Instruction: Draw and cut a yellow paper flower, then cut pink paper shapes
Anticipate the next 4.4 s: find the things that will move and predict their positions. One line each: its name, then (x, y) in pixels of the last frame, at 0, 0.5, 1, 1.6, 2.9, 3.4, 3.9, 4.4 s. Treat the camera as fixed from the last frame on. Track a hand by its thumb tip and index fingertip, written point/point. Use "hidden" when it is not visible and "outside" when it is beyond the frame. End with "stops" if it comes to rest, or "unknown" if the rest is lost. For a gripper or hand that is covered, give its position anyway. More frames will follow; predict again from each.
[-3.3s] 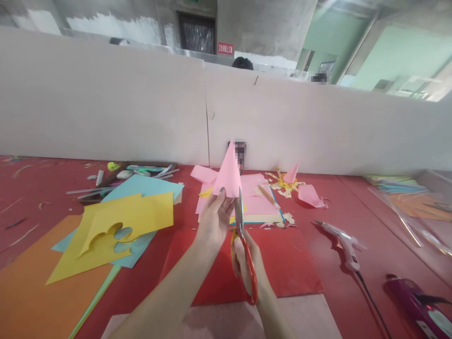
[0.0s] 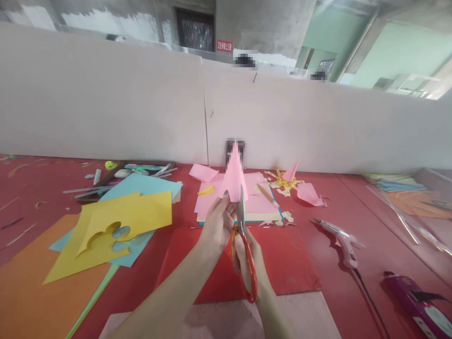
left hand: (233, 194)/(228, 204) (232, 194)/(230, 200) (232, 195)/(231, 198) (232, 195)/(229, 198) (226, 190)/(224, 189) (228, 192)/(228, 195) stops
right hand: (234, 236)/(229, 239) (235, 236)/(233, 247) (235, 235)/(233, 247) unknown

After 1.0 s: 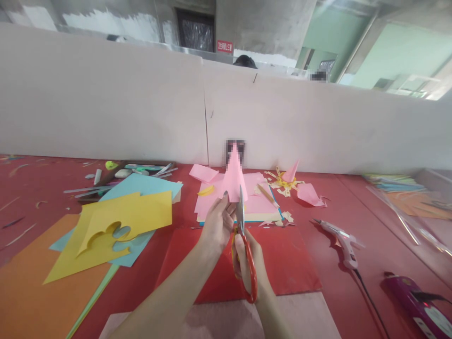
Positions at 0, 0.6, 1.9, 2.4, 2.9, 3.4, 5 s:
left hand: (232, 195)/(231, 199) (232, 195)/(229, 198) (226, 190)/(224, 190) (228, 192)/(228, 195) (228, 193)/(228, 196) (229, 193)/(228, 196) (225, 191)/(228, 190)

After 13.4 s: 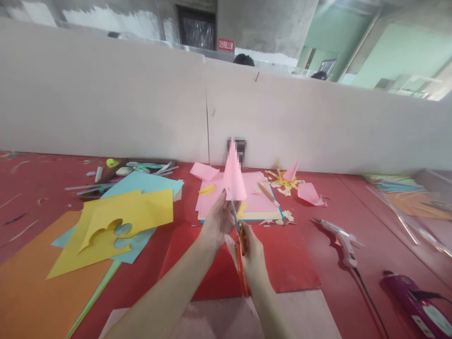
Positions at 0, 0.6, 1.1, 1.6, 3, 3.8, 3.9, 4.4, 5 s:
pink paper cone: (233, 177) (213, 167) (225, 169) (239, 191) (230, 207) (231, 207) (231, 207) (227, 204) (224, 207)
scissors with red and yellow handles: (239, 234) (241, 231) (270, 221) (278, 221) stops
left hand: (226, 191)/(229, 186) (207, 182)/(211, 176) (217, 186)/(216, 183) (230, 206)/(228, 206) (234, 230)/(233, 229) (229, 229)/(231, 227) (228, 228)/(230, 227) (225, 224)/(225, 226) (224, 223)/(223, 219)
right hand: (227, 242)/(232, 227) (231, 234)/(235, 223) (268, 231)/(272, 215) (264, 220)/(260, 217) (238, 221)/(235, 223) (240, 221)/(241, 224) (240, 222)/(240, 224) (233, 226)/(235, 222) (232, 226)/(233, 224)

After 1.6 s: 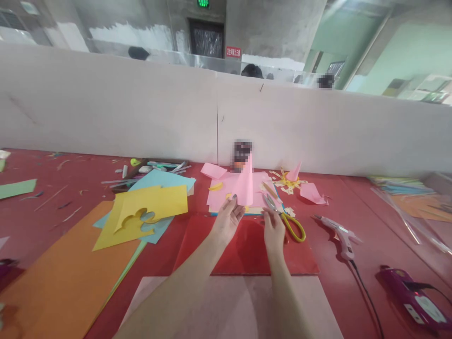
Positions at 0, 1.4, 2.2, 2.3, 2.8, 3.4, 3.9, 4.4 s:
pink paper cone: (245, 186) (237, 199) (238, 199) (238, 199) (234, 197) stops
left hand: (237, 197)/(235, 198) (240, 219)/(240, 217) (236, 218)/(237, 217) (235, 217)/(236, 217) (232, 214)/(232, 216) (232, 213)/(231, 210) (234, 213)/(227, 195) (238, 214)/(234, 201)
right hand: (267, 212)/(263, 209) (244, 212)/(241, 214) (246, 212)/(246, 215) (245, 212)/(246, 215) (239, 216)/(241, 213) stops

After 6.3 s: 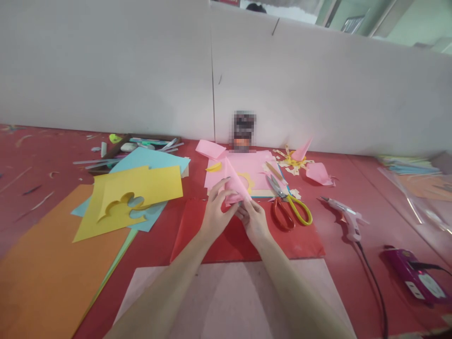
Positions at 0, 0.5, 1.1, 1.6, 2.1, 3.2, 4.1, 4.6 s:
pink paper cone: (235, 185) (234, 184) (226, 188) (226, 188) (225, 187) (258, 197) (246, 195) (248, 192)
left hand: (235, 202)/(237, 196) (237, 203)/(237, 194) (225, 189)/(225, 181) (227, 191)/(226, 182) (225, 190)/(222, 180) (230, 196)/(233, 199) (236, 200)/(236, 202) (234, 199)/(238, 203)
right hand: (244, 200)/(241, 201) (245, 198)/(244, 198) (235, 207)/(230, 202) (234, 207)/(231, 204) (249, 198)/(239, 213) (267, 186)/(257, 184) (250, 191)/(247, 181) (245, 196)/(249, 181)

